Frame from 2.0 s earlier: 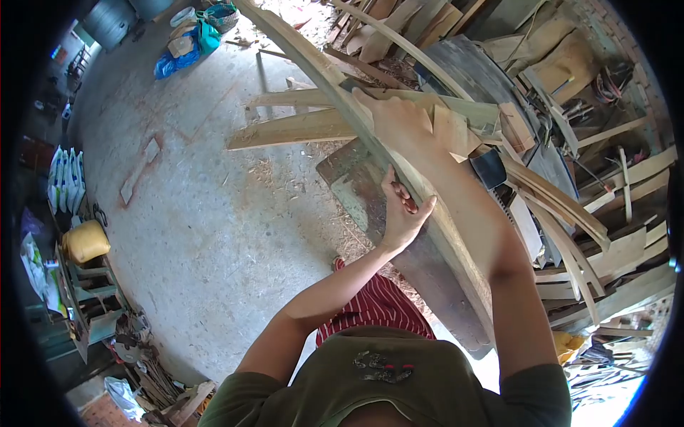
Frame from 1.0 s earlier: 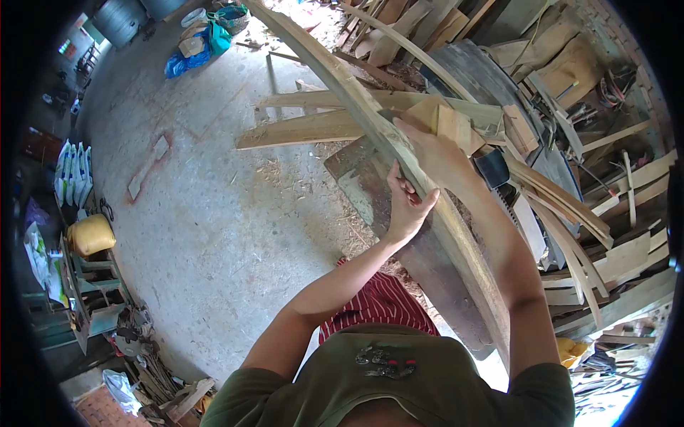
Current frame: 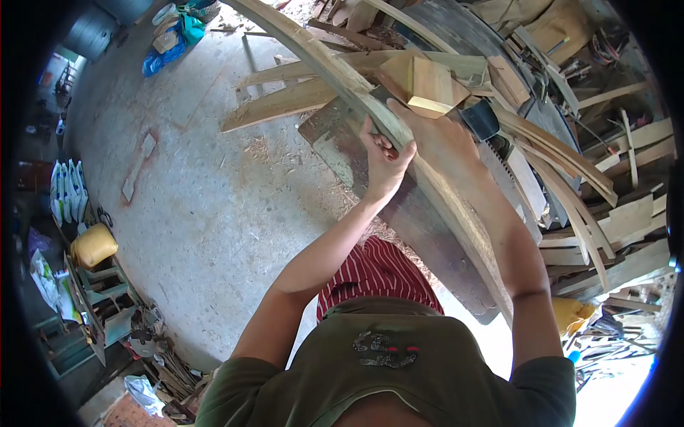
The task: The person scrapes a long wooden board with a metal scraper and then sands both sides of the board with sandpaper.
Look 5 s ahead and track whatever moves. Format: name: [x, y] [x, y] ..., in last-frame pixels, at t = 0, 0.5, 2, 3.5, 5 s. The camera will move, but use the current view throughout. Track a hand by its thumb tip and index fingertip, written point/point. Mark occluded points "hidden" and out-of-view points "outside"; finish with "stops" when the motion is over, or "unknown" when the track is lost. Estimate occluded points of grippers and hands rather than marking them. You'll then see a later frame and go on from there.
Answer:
long curved wooden board: [385, 120] [388, 123] [380, 122] [373, 114] [409, 141]
flat metal scraper: [383, 96] [397, 111] [364, 84] [374, 97] [471, 204]
left hand: [415, 143]/[370, 116] [416, 142]/[372, 116] [412, 143]/[368, 117] [414, 143]/[372, 115] [396, 134]/[371, 123]
right hand: [422, 141]/[400, 107] [428, 144]/[413, 119] [392, 117]/[373, 91] [406, 132]/[378, 98] [495, 237]/[478, 212]

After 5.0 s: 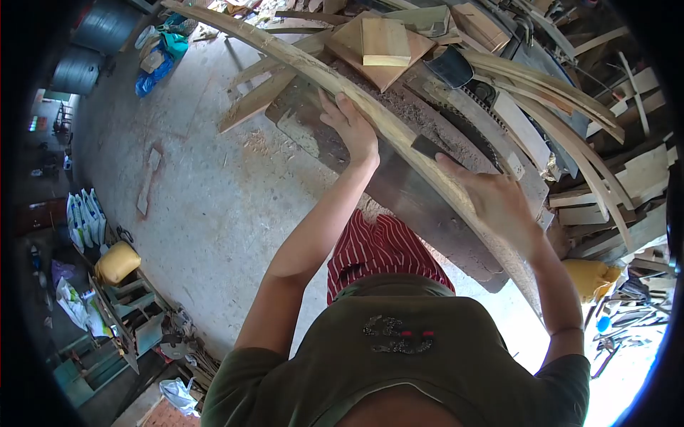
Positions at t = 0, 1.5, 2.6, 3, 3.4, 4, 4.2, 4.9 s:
long curved wooden board: [358, 98] [378, 118] [302, 75] [308, 68] [307, 65] [310, 71] [310, 73] [301, 68]
flat metal scraper: [433, 151] [469, 190] [319, 66] [299, 52] [290, 45] [282, 49] [263, 35] [254, 28]
left hand: [336, 93]/[319, 90] [341, 98]/[323, 90] [328, 90]/[297, 82] [319, 77]/[292, 69] [309, 74]/[286, 66] [293, 63]/[272, 57] [296, 63]/[271, 58] [283, 52]/[265, 50]
right hand: [471, 185]/[442, 158] [499, 226]/[473, 192] [357, 90]/[338, 68] [328, 68]/[311, 53] [323, 56]/[301, 42] [311, 58]/[286, 46] [298, 51]/[275, 38] [285, 41]/[265, 27]

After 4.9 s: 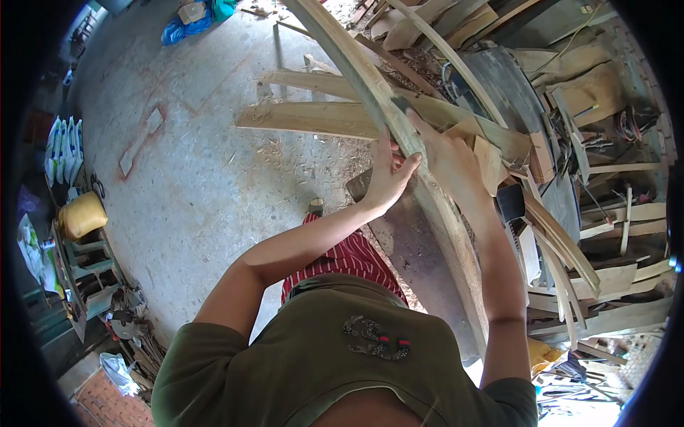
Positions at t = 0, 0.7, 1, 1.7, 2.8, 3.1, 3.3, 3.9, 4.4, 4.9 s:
long curved wooden board: [425, 181] [426, 175] [423, 168] [418, 163] [418, 172] [409, 162] [406, 154] [401, 143] [411, 153] [418, 151]
flat metal scraper: [405, 108] [420, 127] [426, 142] [398, 98] [393, 106] [385, 94] [371, 66] [354, 39] [406, 106] [404, 132]
left hand: [419, 156]/[387, 123] [414, 145]/[380, 113] [414, 145]/[375, 112] [413, 151]/[380, 116] [413, 149]/[374, 112] [397, 118]/[360, 93] [395, 114]/[361, 86] [373, 90]/[350, 72] [362, 84]/[352, 77] [345, 88]/[353, 83]
right hand: [435, 155]/[418, 118] [439, 151]/[426, 130] [431, 148]/[418, 127] [422, 134]/[407, 104] [420, 151]/[401, 109] [416, 140]/[395, 98] [402, 109]/[384, 74] [374, 81]/[362, 41] [432, 150]/[413, 114] [427, 180]/[407, 137]

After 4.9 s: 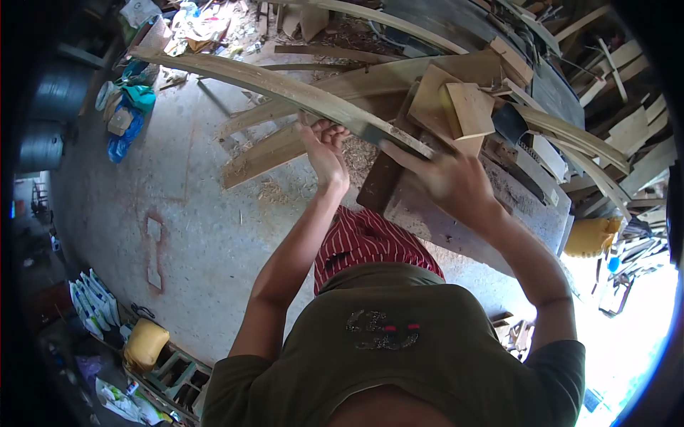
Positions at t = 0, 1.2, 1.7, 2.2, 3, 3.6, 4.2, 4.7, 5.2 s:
long curved wooden board: [401, 139] [417, 155] [420, 155] [416, 155] [417, 155] [413, 156] [421, 159] [412, 155] [423, 158]
flat metal scraper: [379, 138] [425, 139] [418, 131] [405, 135] [423, 137] [405, 131] [400, 128] [369, 109] [433, 141]
left hand: [297, 125]/[301, 110] [379, 139]/[333, 122] [380, 137]/[339, 121] [378, 137]/[333, 121] [378, 138]/[335, 123] [395, 148]/[340, 126] stops
right hand: [426, 170]/[385, 143] [455, 157]/[429, 136] [449, 143]/[424, 131] [445, 157]/[418, 139] [453, 161]/[428, 141] [441, 143]/[415, 135] [426, 144]/[405, 124] [407, 129]/[384, 112] [465, 168]/[443, 148]

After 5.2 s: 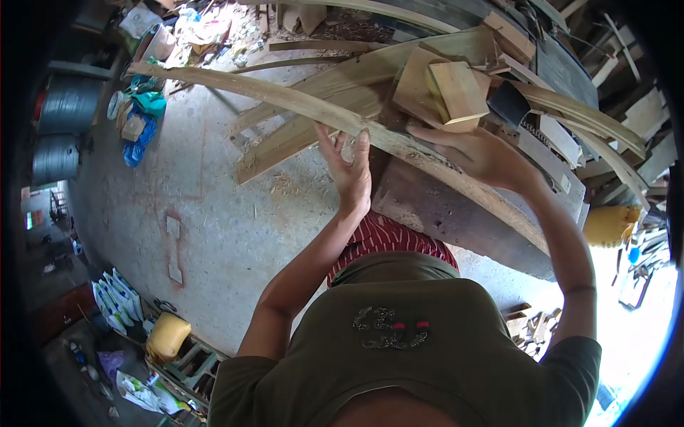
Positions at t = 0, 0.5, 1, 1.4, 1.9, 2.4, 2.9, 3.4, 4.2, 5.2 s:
long curved wooden board: [401, 146] [389, 142] [393, 141] [396, 142] [376, 134] [366, 125] [367, 128] [364, 125] [346, 112] [397, 145]
flat metal scraper: [404, 128] [395, 136] [439, 164] [451, 164] [358, 119] [299, 94] [228, 81] [205, 77] [179, 73] [478, 86]
left hand: [365, 137]/[316, 121] [362, 137]/[316, 121] [361, 135]/[316, 121] [361, 134]/[318, 123] [310, 129]/[291, 115] [295, 106]/[271, 102] [285, 104]/[256, 98] [263, 94]/[237, 91] [236, 72]/[214, 84] [234, 106]/[216, 99]
right hand: [442, 155]/[417, 135] [446, 161]/[408, 143] [480, 192]/[445, 168] [494, 193]/[460, 166] [403, 146]/[373, 118] [349, 116]/[308, 92] [268, 94]/[235, 79] [235, 84]/[208, 73] [192, 64]/[185, 67] [491, 117]/[494, 93]

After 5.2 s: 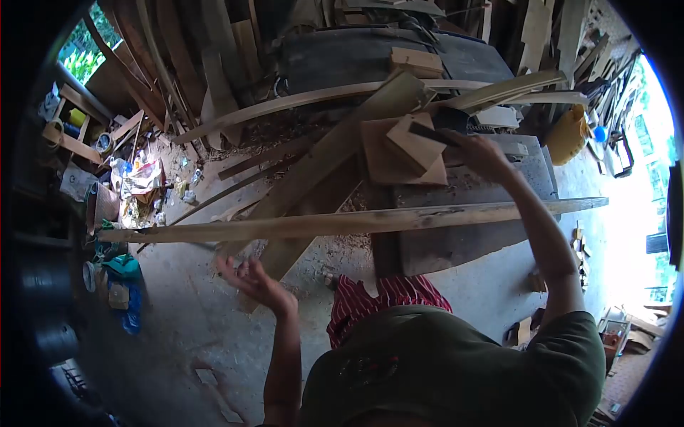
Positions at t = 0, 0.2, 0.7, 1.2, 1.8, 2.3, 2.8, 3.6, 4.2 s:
flat metal scraper: [430, 132] [475, 127] [474, 134] [525, 168] [480, 164] [471, 160] [465, 160] hidden hidden
dark curled sandpaper: [451, 118] [451, 118] [451, 118] [451, 118] [451, 118] [451, 118] [451, 118] [478, 124] [496, 251]
left hand: [250, 259]/[222, 257] [311, 261]/[269, 255] [619, 170]/[612, 172] [654, 272]/[658, 258] [484, 262]/[484, 248] [439, 287]/[436, 282] [424, 289]/[415, 284] [417, 291]/[405, 281] [473, 263]/[472, 256]
right hand: [453, 152]/[444, 130] [494, 137]/[483, 122] [488, 145]/[476, 139] [540, 175]/[531, 163] [494, 170]/[481, 169] [500, 157]/[487, 155] [477, 157]/[464, 155] [490, 112]/[488, 108] [507, 270]/[508, 245]

